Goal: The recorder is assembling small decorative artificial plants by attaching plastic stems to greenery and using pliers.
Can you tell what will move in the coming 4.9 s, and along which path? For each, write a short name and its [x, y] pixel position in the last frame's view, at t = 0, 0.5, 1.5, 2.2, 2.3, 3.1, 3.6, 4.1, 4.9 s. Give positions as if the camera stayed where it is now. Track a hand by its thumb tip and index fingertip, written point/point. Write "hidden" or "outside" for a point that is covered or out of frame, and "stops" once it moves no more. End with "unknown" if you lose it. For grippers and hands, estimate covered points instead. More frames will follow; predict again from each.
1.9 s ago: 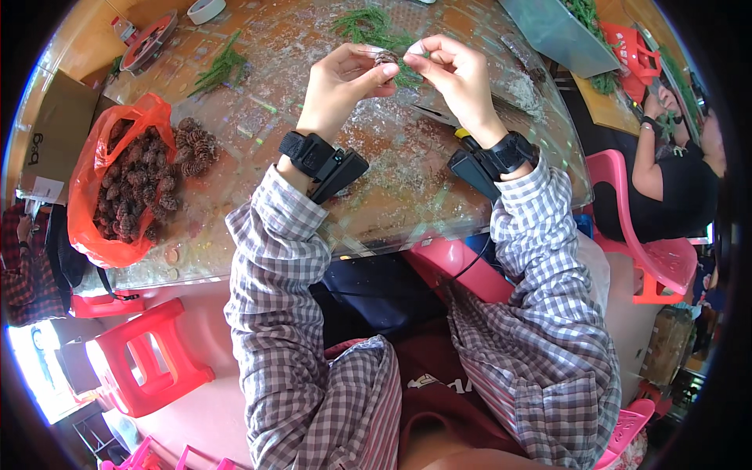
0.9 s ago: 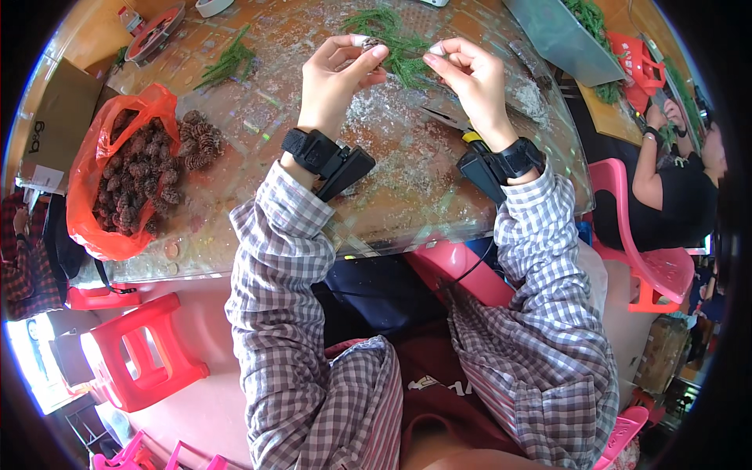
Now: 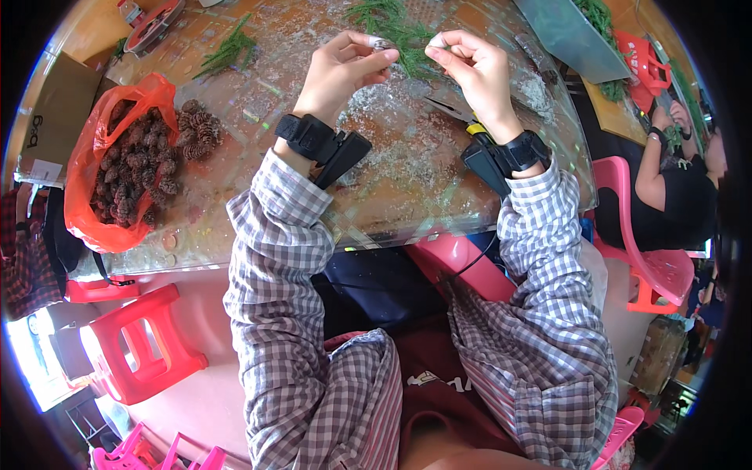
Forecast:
small brown pine cone: [382, 46] [383, 54] [370, 50] [376, 48] [376, 48] [381, 53] [373, 53] [371, 54] [362, 52]
thin metal wire: [419, 48] [412, 56] [414, 55] [415, 55] [415, 55] [411, 58] stops
left hand: [388, 53]/[378, 48] [401, 65]/[379, 57] [387, 58]/[360, 46] [385, 57]/[371, 46] [381, 56]/[370, 45] [394, 61]/[376, 48] [393, 64]/[366, 47] [392, 66]/[364, 52] [370, 63]/[351, 45]
right hand: [432, 51]/[433, 49] [422, 58]/[422, 53] [425, 57]/[427, 56] [426, 56]/[424, 53] [426, 57]/[425, 53] [419, 61]/[421, 58] [414, 68]/[416, 65] [417, 66]/[419, 62] [419, 64]/[422, 62]

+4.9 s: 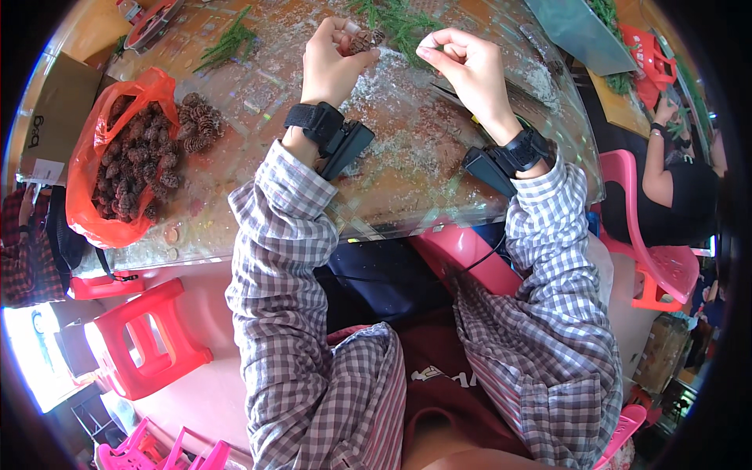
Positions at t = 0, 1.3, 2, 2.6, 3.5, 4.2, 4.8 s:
small brown pine cone: [364, 41] [369, 46] [388, 42] [407, 42] [399, 41] [400, 46] [397, 50]
thin metal wire: [411, 49] hidden [412, 48] [418, 45] [424, 32] [421, 36] [421, 38]
left hand: [372, 53]/[353, 35] [372, 55]/[359, 29] [397, 56]/[382, 34] [410, 51]/[408, 33] [371, 26]/[398, 28] [368, 27]/[401, 33] [374, 38]/[396, 39]

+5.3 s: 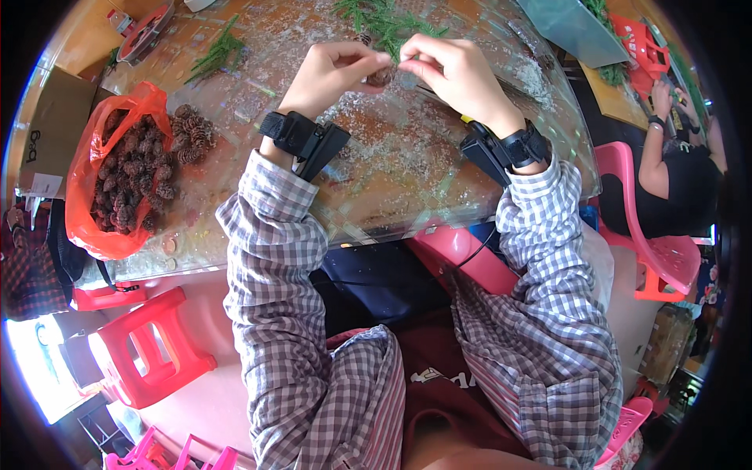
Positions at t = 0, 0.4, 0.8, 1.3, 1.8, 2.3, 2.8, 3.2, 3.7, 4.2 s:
small brown pine cone: [380, 75] [378, 50] [384, 45] [394, 50] [397, 58] [395, 54] [397, 66] [404, 67] [401, 57] [405, 58]
thin metal wire: [397, 65] [398, 47] [399, 39] [407, 38] [406, 49] [403, 45] [408, 46] [405, 47] [415, 41] [413, 46]
left hand: [384, 66]/[389, 64] [368, 41]/[376, 38] [367, 39]/[378, 35] [378, 46]/[392, 42] [386, 54]/[398, 46] [390, 54]/[396, 48] [407, 58]/[402, 48] [387, 55]/[401, 37] [413, 58]/[407, 15] [410, 61]/[389, 18]
right hand: [407, 68]/[407, 58] [408, 57]/[405, 51] [407, 51]/[395, 39] [409, 50]/[401, 32] [413, 56]/[402, 42] [409, 50]/[399, 42] [418, 50]/[417, 53] [418, 51]/[418, 51] [423, 45]/[423, 43] [421, 46]/[429, 56]

